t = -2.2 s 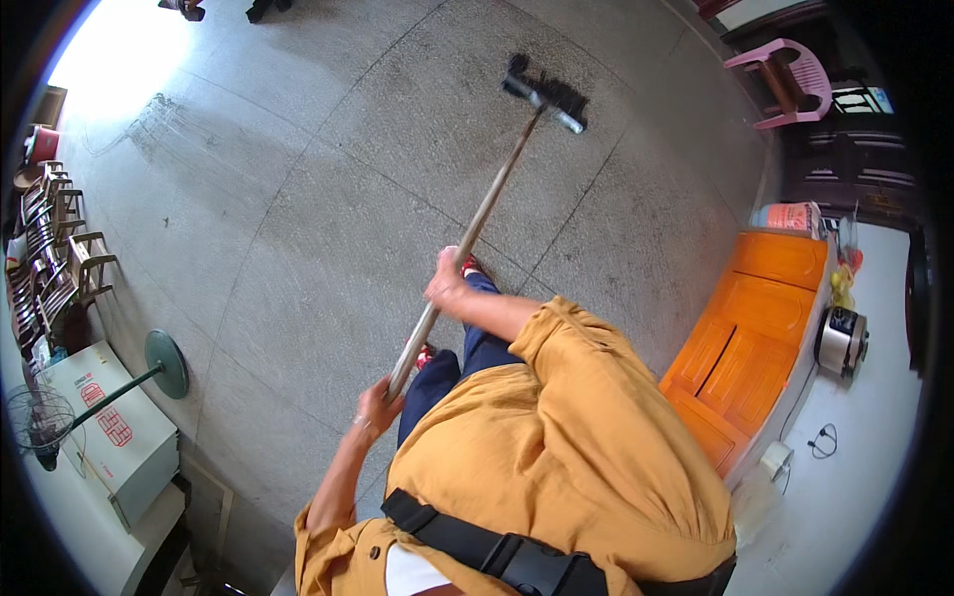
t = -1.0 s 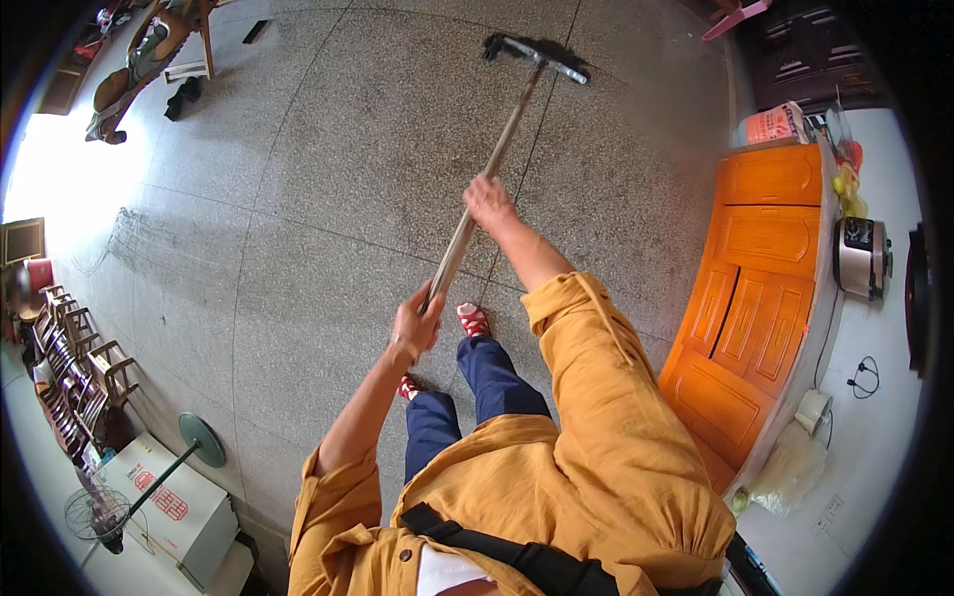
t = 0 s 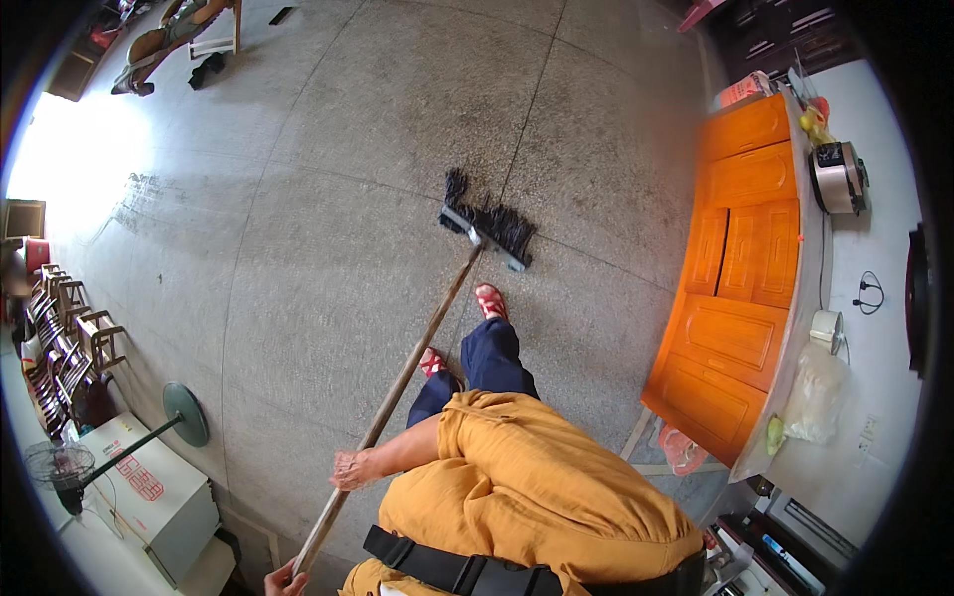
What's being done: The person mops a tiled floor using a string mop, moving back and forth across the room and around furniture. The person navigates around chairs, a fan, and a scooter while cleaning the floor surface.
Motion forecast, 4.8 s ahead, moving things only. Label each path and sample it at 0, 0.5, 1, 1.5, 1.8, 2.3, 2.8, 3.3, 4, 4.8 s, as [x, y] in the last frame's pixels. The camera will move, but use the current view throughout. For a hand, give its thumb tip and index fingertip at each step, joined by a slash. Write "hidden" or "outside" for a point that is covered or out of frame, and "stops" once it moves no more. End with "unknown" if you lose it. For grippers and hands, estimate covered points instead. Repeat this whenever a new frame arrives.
string mop with wooden handle: [431, 331] [491, 289] [569, 220] [483, 402] [456, 477] [557, 415] [615, 390] [512, 516] [596, 485] [559, 559]
left hand: [299, 570]/[298, 560] [405, 498]/[396, 485] [541, 362]/[528, 349] [391, 589]/[384, 580] outside [489, 569]/[481, 564] [560, 512]/[552, 515] outside [555, 591]/[550, 587] outside
right hand: [350, 481]/[345, 476] [438, 384]/[438, 382] [549, 250]/[546, 242] [427, 496]/[426, 494] [397, 574]/[393, 568] [516, 471]/[514, 469] [579, 409]/[581, 398] [463, 585]/[463, 583] [566, 516]/[564, 514] [523, 588]/[523, 587]

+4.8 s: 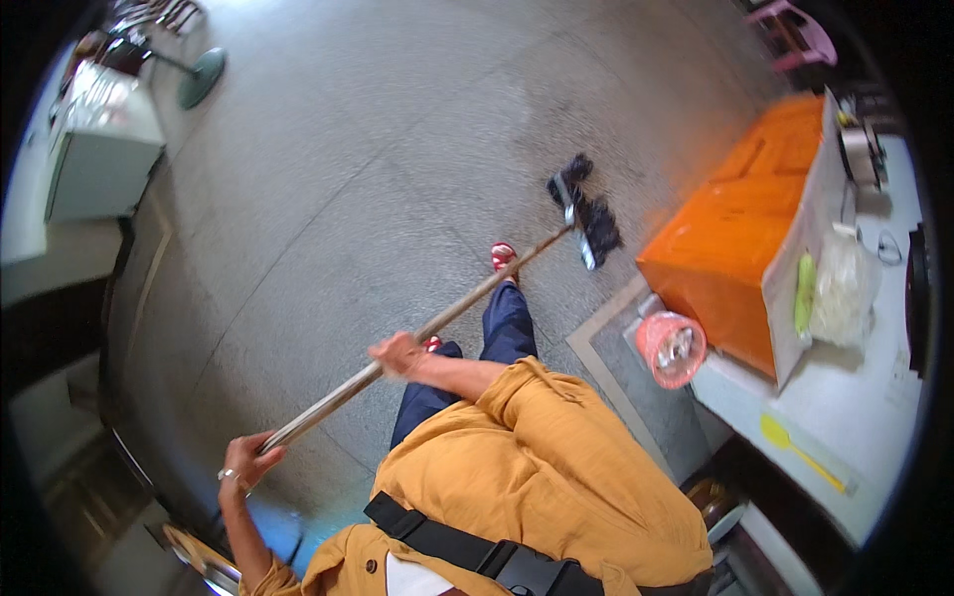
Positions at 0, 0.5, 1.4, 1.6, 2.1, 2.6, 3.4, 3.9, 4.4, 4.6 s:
string mop with wooden handle: [477, 294] [395, 329] [381, 171] [378, 242] [361, 302] [236, 160] [197, 179] [198, 196] [177, 90] [181, 54]
left hand: [283, 452]/[276, 438] [376, 590]/[370, 589] [412, 383]/[409, 388] [442, 492]/[439, 493] [472, 545]/[469, 541] [279, 304]/[279, 309] [182, 367]/[180, 363] [160, 390]/[166, 389] [135, 193]/[137, 195] [156, 119]/[157, 121]
right hand: [382, 359]/[383, 356] [389, 479]/[387, 477] [393, 240]/[393, 233] [409, 353]/[409, 349] [427, 426]/[430, 430] [276, 216]/[278, 214] [222, 271]/[227, 264] [202, 310]/[207, 307] [183, 144]/[185, 143] [194, 85]/[195, 83]

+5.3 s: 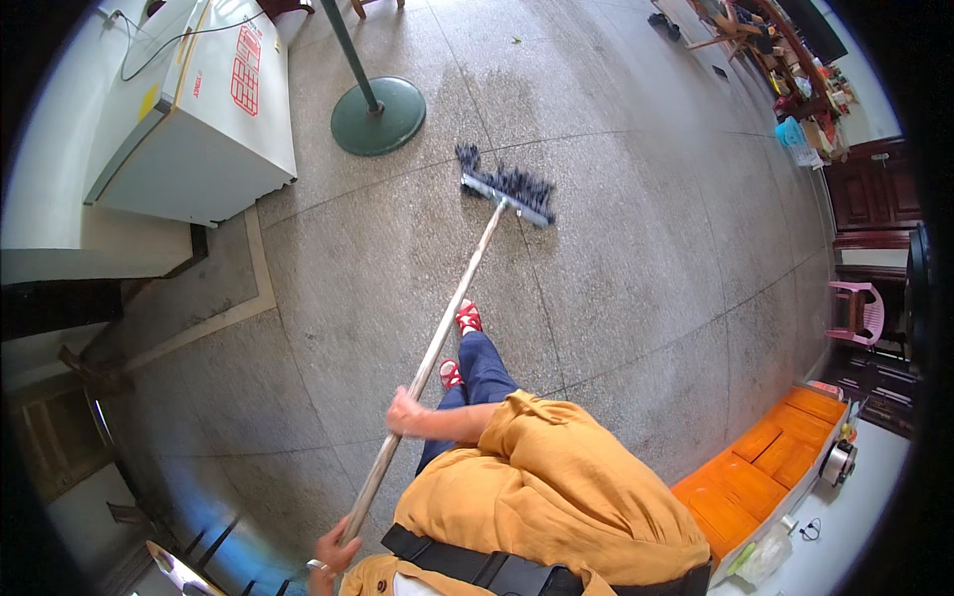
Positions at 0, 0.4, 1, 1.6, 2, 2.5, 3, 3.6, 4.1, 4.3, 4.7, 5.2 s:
string mop with wooden handle: [461, 291] [475, 329] [565, 134] [594, 165] [585, 206] [551, 82] outside [561, 80] [538, 44] outside outside outside
left hand: [359, 539]/[348, 516] [349, 560]/[346, 547] [553, 277]/[533, 265] [598, 371]/[573, 357] [610, 418]/[584, 414] [638, 245]/[611, 237] [560, 31]/[550, 34] [651, 230]/[626, 226] [617, 150]/[593, 149] [561, 23]/[543, 30] outside outside
right hand: [402, 423]/[407, 420] [414, 454]/[416, 448] [540, 195]/[543, 196] [571, 255]/[573, 247] [582, 355]/[581, 355] [562, 176]/[560, 175] [535, 21]/[526, 16] [583, 175]/[581, 176] [560, 120]/[557, 118] [516, 28]/[513, 25] outside outside/[519, 0]

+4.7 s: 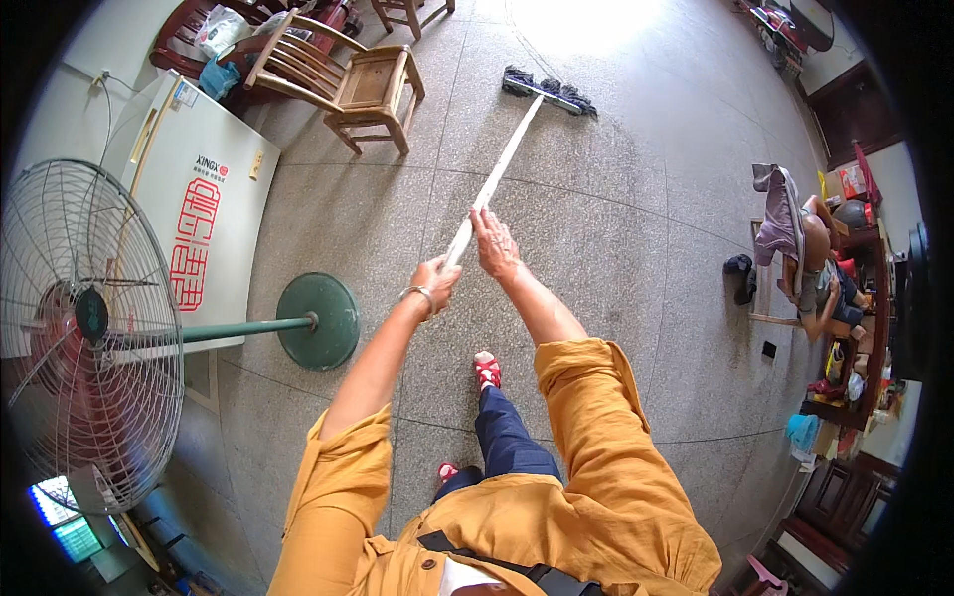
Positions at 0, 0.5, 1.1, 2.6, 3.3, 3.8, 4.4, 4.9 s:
string mop with wooden handle: [499, 168] [507, 248] [487, 408] [570, 371] [685, 347] [613, 348] [592, 313] [717, 184]
left hand: [462, 269]/[459, 266] [437, 456]/[424, 432] outside/[318, 579] [335, 521]/[331, 489] [569, 414]/[562, 391] [426, 446]/[418, 423] [409, 482]/[392, 466] [682, 210]/[669, 208]
right hand: [486, 237]/[477, 208] [477, 318]/[478, 311] [399, 505]/[401, 502] [446, 443]/[455, 441] [623, 367]/[623, 368] [521, 374]/[520, 375] [497, 381]/[501, 383] [682, 204]/[681, 196]

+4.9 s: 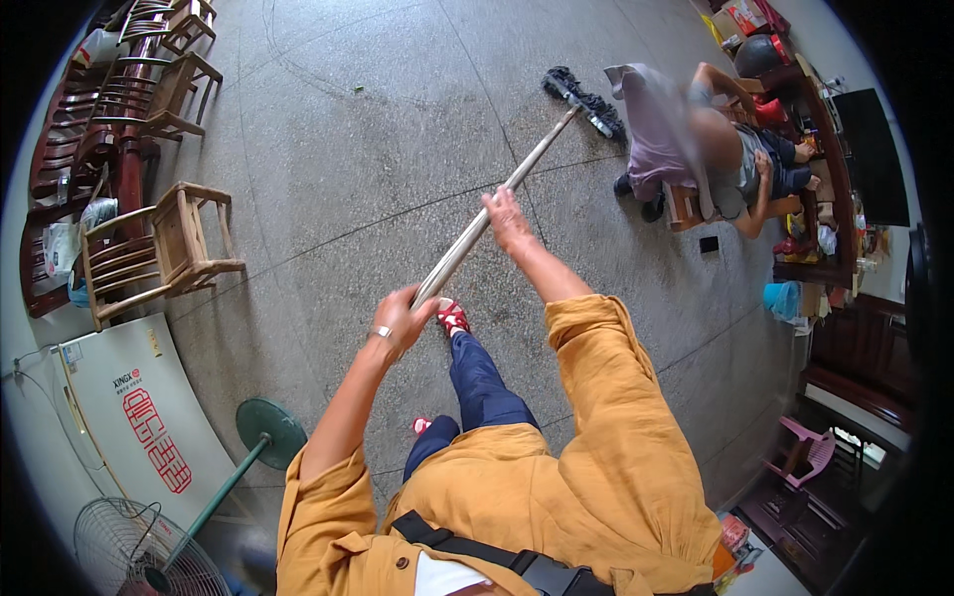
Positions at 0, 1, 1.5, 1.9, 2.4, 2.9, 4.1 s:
string mop with wooden handle: [516, 179] [380, 369] [336, 232] [287, 86] [301, 162] [299, 213] [263, 6]
left hand: [438, 301]/[428, 295] outside [369, 480]/[361, 475] [295, 196]/[297, 205] [298, 401]/[292, 391] [290, 402]/[286, 397] [209, 100]/[212, 107]
right hand: [491, 211]/[489, 199] [398, 507]/[399, 503] [362, 342]/[364, 342] [305, 136]/[301, 129] [322, 255]/[324, 248] [324, 372]/[326, 369] [254, 47]/[258, 45]

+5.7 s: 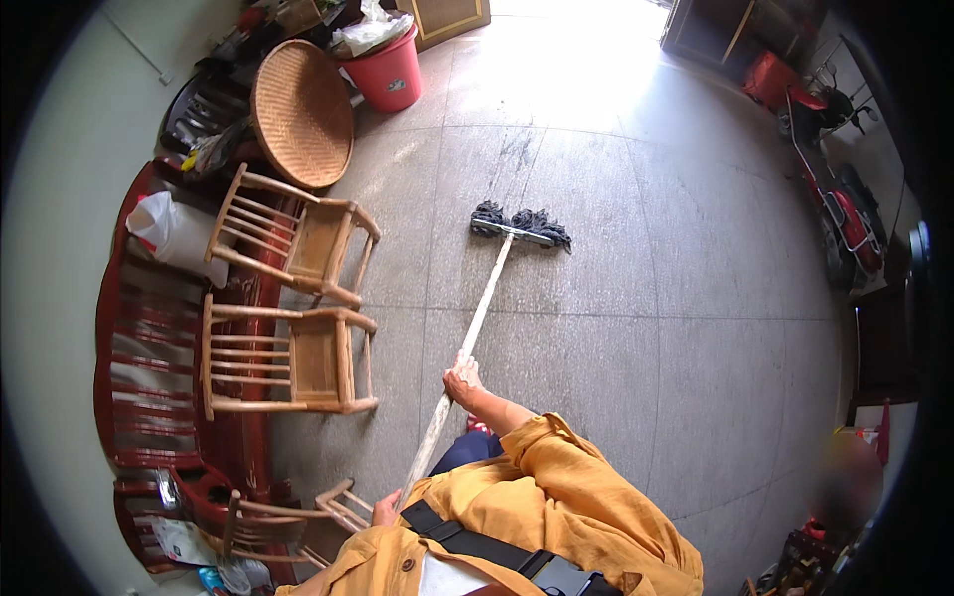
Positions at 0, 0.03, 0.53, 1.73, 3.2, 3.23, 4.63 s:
string mop with wooden handle: [480, 313] [486, 305] [499, 168] [526, 42] outside outside [599, 5]
left hand: [411, 501]/[404, 489] [411, 492]/[402, 479] [443, 305]/[431, 303] [491, 55]/[482, 61] outside outside outside
right hand: [456, 378]/[461, 367] [457, 369]/[462, 359] [477, 218]/[482, 213] [511, 61]/[514, 64] [545, 15]/[546, 16] [546, 11]/[547, 13] [602, 25]/[601, 26]

